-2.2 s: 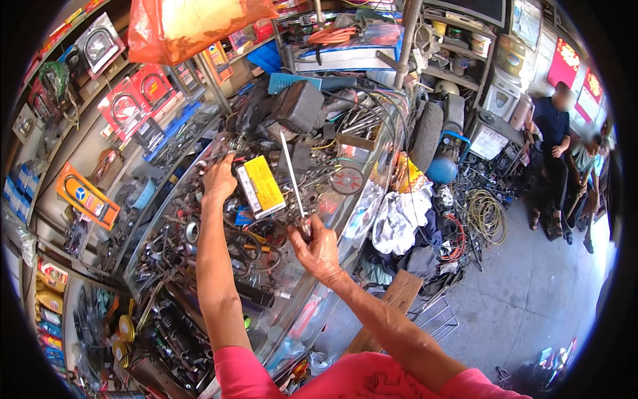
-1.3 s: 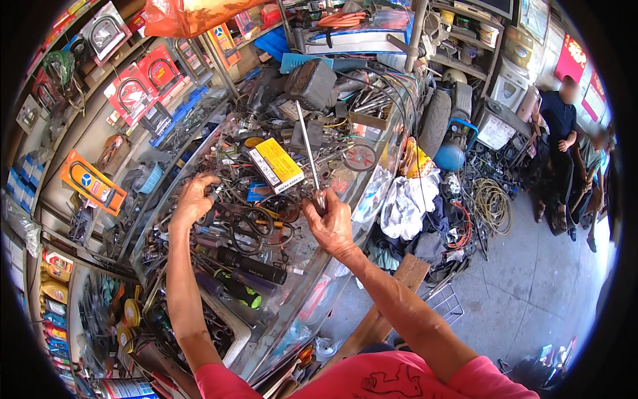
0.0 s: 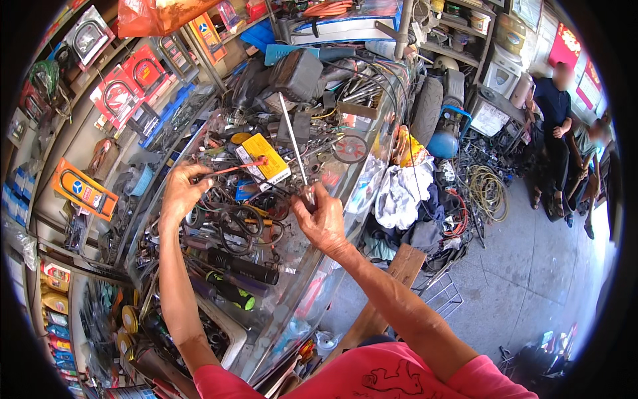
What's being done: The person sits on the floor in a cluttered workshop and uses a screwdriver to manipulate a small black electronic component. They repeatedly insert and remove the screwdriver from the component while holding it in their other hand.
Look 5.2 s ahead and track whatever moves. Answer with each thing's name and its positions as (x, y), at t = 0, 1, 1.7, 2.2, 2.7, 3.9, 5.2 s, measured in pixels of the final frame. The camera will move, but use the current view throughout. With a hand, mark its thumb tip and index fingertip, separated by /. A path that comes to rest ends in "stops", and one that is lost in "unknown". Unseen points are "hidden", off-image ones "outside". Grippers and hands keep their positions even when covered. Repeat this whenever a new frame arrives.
long screwdriver with red handle: (298, 157) (301, 155) (299, 157) (298, 154) (299, 155) (291, 160) outside
short orange cable with black connectors: hidden (200, 173) (157, 158) (150, 133) (176, 152) (151, 162) (470, 345)
red lead wire with clip: (231, 170) (230, 182) (209, 176) (197, 169) (216, 163) (224, 166) hidden
left hand: (211, 180)/(208, 170) (203, 182)/(201, 189) (163, 169)/(164, 172) (156, 148)/(157, 152) (177, 159)/(177, 160) (153, 170)/(142, 155) (462, 356)/(461, 353)
right hand: (295, 200)/(309, 200) (297, 198)/(312, 201) (296, 199)/(310, 203) (296, 198)/(310, 201) (295, 197)/(309, 201) (292, 202)/(302, 198) outside

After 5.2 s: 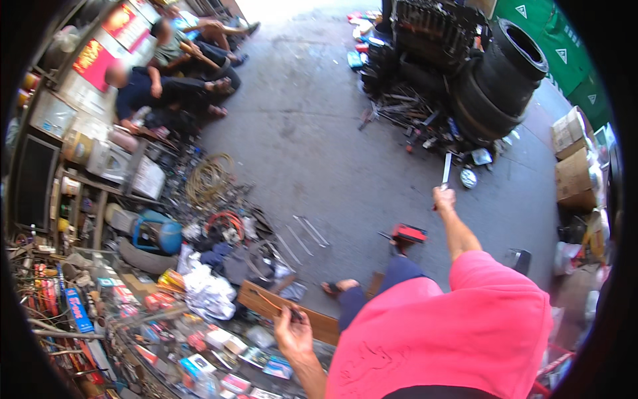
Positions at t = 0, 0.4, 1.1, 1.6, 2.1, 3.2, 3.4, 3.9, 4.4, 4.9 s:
long screwdriver with red handle: (445, 180) (428, 221) (410, 235) (420, 224) (426, 206) (417, 202) (422, 198) (406, 222) (426, 217) (414, 208)
short orange cable with black connectors: (271, 302) (327, 281) (315, 238) (373, 217) (381, 220) (405, 214) (407, 214) (396, 221) (376, 224) (388, 223)
left hand: (284, 309)/(282, 308) (340, 288)/(336, 286) (325, 243)/(323, 245) (374, 225)/(373, 227) (376, 226)/(375, 227) (393, 214)/(392, 212) (392, 206)/(392, 201) (388, 205)/(389, 203) (385, 206)/(386, 207) (398, 216)/(397, 218)
right hand: (437, 189)/(437, 197) (429, 236)/(431, 242) (417, 247)/(424, 247) (428, 231)/(433, 229) (433, 216)/(438, 215) (421, 218)/(421, 213) (424, 218)/(426, 211) (409, 239)/(409, 235) (429, 227)/(433, 225) (423, 219)/(427, 218)

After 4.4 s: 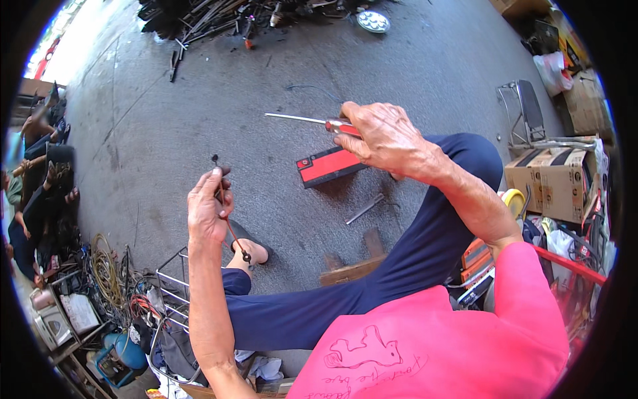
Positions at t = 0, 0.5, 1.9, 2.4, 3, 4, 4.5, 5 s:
long screwdriver with red handle: (319, 122) (299, 121) (333, 120) (318, 122) (270, 75) (275, 173) stops
short orange cable with black connectors: (227, 219) (241, 203) (259, 217) (246, 218) (219, 225) (224, 226) (211, 242) (212, 245)
red and black battery: (331, 167) (331, 167) (314, 173) (302, 174) (266, 193) stops
small metal terminal screw: (305, 163) (305, 163) (305, 163) (305, 163) (305, 163) (305, 163) (262, 183) (263, 183)
left hand: (216, 170)/(224, 170) (250, 172)/(257, 174) (262, 220)/(271, 217) (249, 216)/(256, 213) (215, 205)/(223, 202) (217, 191)/(226, 189) (199, 213)/(211, 207) (200, 218)/(211, 212)
right hand: (344, 138)/(354, 127) (330, 129)/(338, 120) (331, 139)/(333, 142) (319, 139)/(319, 141) (285, 93)/(297, 93) (279, 180)/(284, 167) stops

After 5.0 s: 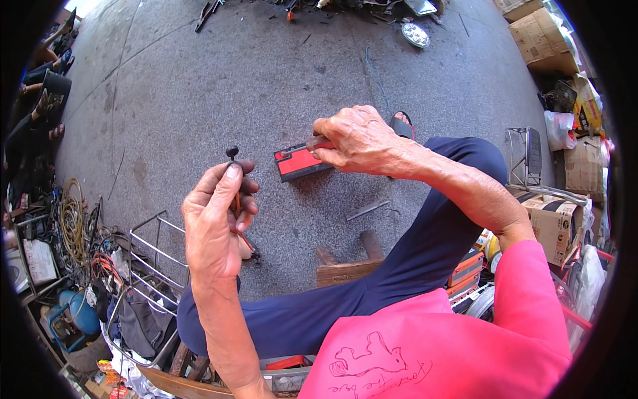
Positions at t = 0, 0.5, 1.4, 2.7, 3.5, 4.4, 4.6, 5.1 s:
long screwdriver with red handle: (317, 143) (308, 147) hidden (293, 140) hidden hidden (290, 140) hidden
short orange cable with black connectors: (238, 206) (247, 214) (242, 212) (245, 217) (246, 218) (238, 218) (243, 225) (275, 197)
left hand: (233, 169)/(245, 166) (244, 174)/(256, 172) (232, 171)/(247, 166) (244, 184)/(240, 158) (244, 183)/(242, 163) (233, 180)/(232, 161) (246, 167)/(245, 161) (279, 161)/(274, 156)
right hand: (322, 150)/(327, 137) (296, 150)/(317, 129) (285, 142)/(278, 132) (295, 143)/(300, 124) (291, 144)/(294, 129) (302, 136)/(307, 121) (297, 138)/(303, 121) (284, 145)/(281, 124)

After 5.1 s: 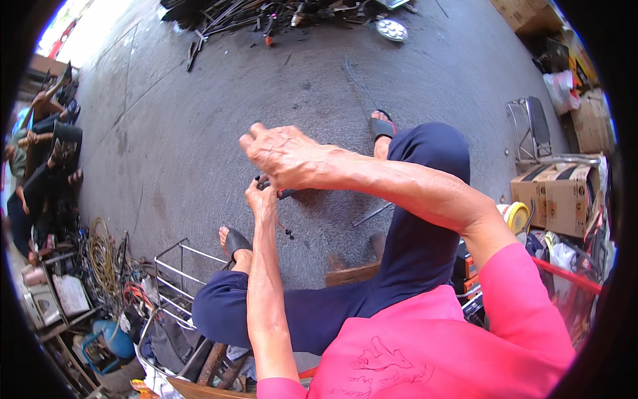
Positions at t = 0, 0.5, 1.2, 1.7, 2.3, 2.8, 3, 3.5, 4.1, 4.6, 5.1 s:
long screwdriver with red handle: hidden hidden hidden hidden hidden hidden (258, 113) (276, 191) (302, 206) (266, 167) (310, 199)
short orange cable with black connectors: (278, 214) hidden hidden (278, 211) (276, 207) (274, 203) (259, 198) (234, 213) (235, 217) (242, 224) (255, 212)
small metal terminal screw: hidden hidden hidden hidden hidden hidden (231, 174) (221, 169) (223, 173) (220, 190) (241, 174)
left hand: (276, 181)/(271, 176) (279, 168)/(267, 165) (274, 167)/(270, 163) (278, 172)/(272, 175) (274, 168)/(268, 169) (260, 167)/(258, 169) (229, 158)/(229, 156) (209, 174)/(204, 169) (216, 180)/(211, 169) (163, 185)/(236, 169) (213, 177)/(244, 168)
right hand: (265, 169)/(259, 150) (262, 171)/(255, 154) (261, 162)/(256, 141) (276, 167)/(270, 143) (269, 168)/(259, 148) (276, 125)/(277, 110) (264, 73)/(282, 74) (267, 118)/(268, 133) (228, 173)/(224, 170) (232, 189)/(223, 182) (242, 175)/(244, 172)

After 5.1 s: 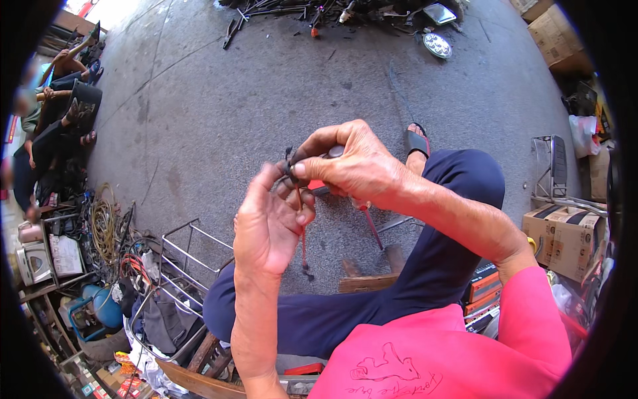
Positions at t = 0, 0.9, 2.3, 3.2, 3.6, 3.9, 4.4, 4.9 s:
long screwdriver with red handle: (363, 207) (340, 155) (393, 127) (381, 141) (374, 124) (347, 143) hidden hidden
short orange cable with black connectors: (301, 211) (293, 186) (290, 214) (290, 216) (290, 217) (291, 216) (291, 215) (286, 211)
left hand: (260, 166)/(293, 162) (290, 180)/(292, 165) (285, 172)/(281, 166) (300, 169)/(298, 165) (308, 172)/(302, 170) stops
right hand: (295, 171)/(295, 167) (302, 168)/(300, 162) (380, 122)/(369, 125) (369, 138)/(364, 140) (351, 116)/(354, 108) (323, 136)/(325, 130) (316, 157)/(327, 145) (336, 161)/(336, 148)

